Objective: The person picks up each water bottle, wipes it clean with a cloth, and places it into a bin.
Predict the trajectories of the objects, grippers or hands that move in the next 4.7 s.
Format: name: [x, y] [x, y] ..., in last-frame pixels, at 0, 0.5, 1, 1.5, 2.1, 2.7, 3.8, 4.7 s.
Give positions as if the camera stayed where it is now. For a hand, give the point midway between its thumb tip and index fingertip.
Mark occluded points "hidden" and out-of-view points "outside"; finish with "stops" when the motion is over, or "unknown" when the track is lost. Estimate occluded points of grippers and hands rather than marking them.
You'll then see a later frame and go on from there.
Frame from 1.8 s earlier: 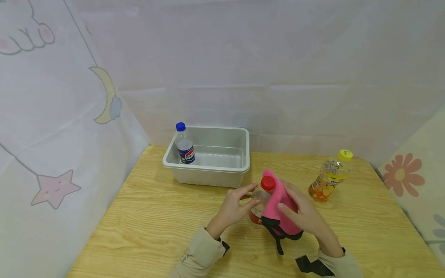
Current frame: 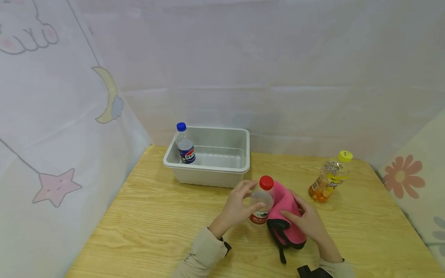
clear bottle with red cap: [261, 202] [262, 203] [263, 203] [264, 202] [264, 203] [265, 203] [264, 203] [240, 200]
pink cloth with black trim: [285, 217] [288, 204] [288, 203] [288, 207] [287, 221] [305, 226] [321, 239] [324, 238]
left hand: [267, 194] [265, 195] [265, 194] [270, 195] [269, 195] [268, 195] [267, 194] [243, 191]
right hand: [289, 201] [288, 194] [285, 193] [283, 194] [280, 204] [297, 212] [296, 233] [273, 185]

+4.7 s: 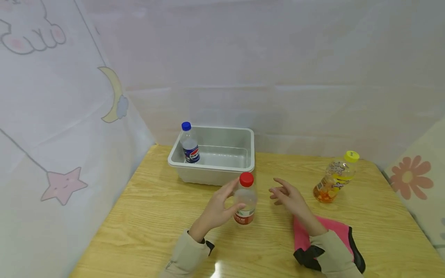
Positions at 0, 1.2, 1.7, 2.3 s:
clear bottle with red cap: [245, 200] [223, 180] [220, 159] [215, 132]
left hand: [248, 191] [223, 173] [217, 147] [211, 119]
right hand: [278, 185] [251, 163] stops

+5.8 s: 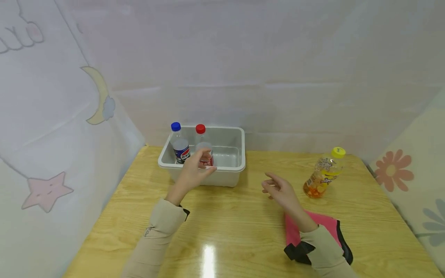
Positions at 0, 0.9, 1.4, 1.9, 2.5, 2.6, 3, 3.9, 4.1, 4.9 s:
pink cloth with black trim: [319, 230] [319, 230] [314, 236] [315, 241] [330, 245] [336, 243] [347, 240] [351, 241] [353, 243] [355, 244]
left hand: [218, 160] [228, 186] [247, 184] [278, 178] [300, 168] [303, 165] [311, 160] [335, 158] stops
right hand: [268, 178] [297, 216] [301, 231] [299, 234] [321, 232] [328, 230] [348, 226] [355, 227] [358, 229] [360, 231]

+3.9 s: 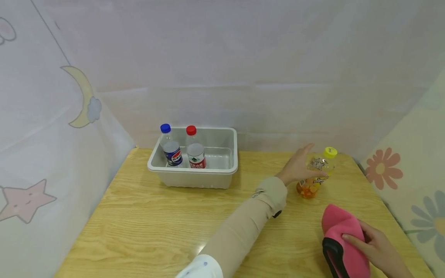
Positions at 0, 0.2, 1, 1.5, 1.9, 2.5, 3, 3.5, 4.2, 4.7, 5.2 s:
pink cloth with black trim: [344, 242] [346, 245] [348, 245] [345, 245] [342, 243] [335, 239] [325, 222] [309, 214] [292, 207] [292, 213] [284, 220]
orange-labelled bottle with yellow cap: [316, 174] [317, 173] [315, 174] [306, 179] [301, 183] [293, 188] [280, 192] [271, 201] [265, 201] stops
left hand: [328, 158] [330, 160] [329, 161] [318, 165] [311, 170] [302, 178] [290, 183] [279, 191] [271, 190] stops
right hand: [347, 227] [350, 229] [353, 231] [349, 229] [347, 228] [339, 220] [333, 206] [317, 197] [296, 189] [292, 192] [291, 196]

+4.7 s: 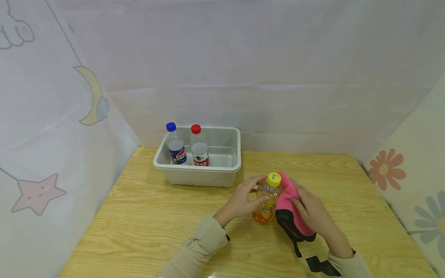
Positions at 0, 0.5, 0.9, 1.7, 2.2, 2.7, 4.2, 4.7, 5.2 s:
pink cloth with black trim: [293, 208] [285, 216] [284, 217] [291, 210] [292, 199] [287, 200] [286, 225] [293, 214] [294, 207]
right hand: [294, 190] [292, 194] [290, 195] [302, 191] [304, 181] [292, 183] [278, 208] [290, 196] [290, 189]

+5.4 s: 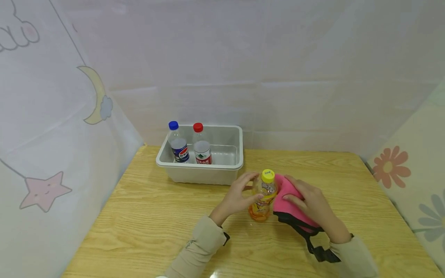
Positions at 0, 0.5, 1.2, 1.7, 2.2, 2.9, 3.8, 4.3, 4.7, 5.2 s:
pink cloth with black trim: [293, 205] [289, 206] [286, 216] [282, 223] [289, 225] [300, 217] [291, 205] [288, 212] [285, 218] [284, 222]
right hand: [290, 187] [284, 187] [280, 197] [278, 212] [280, 205] [294, 196] [289, 186] [284, 192] [282, 197] [279, 202]

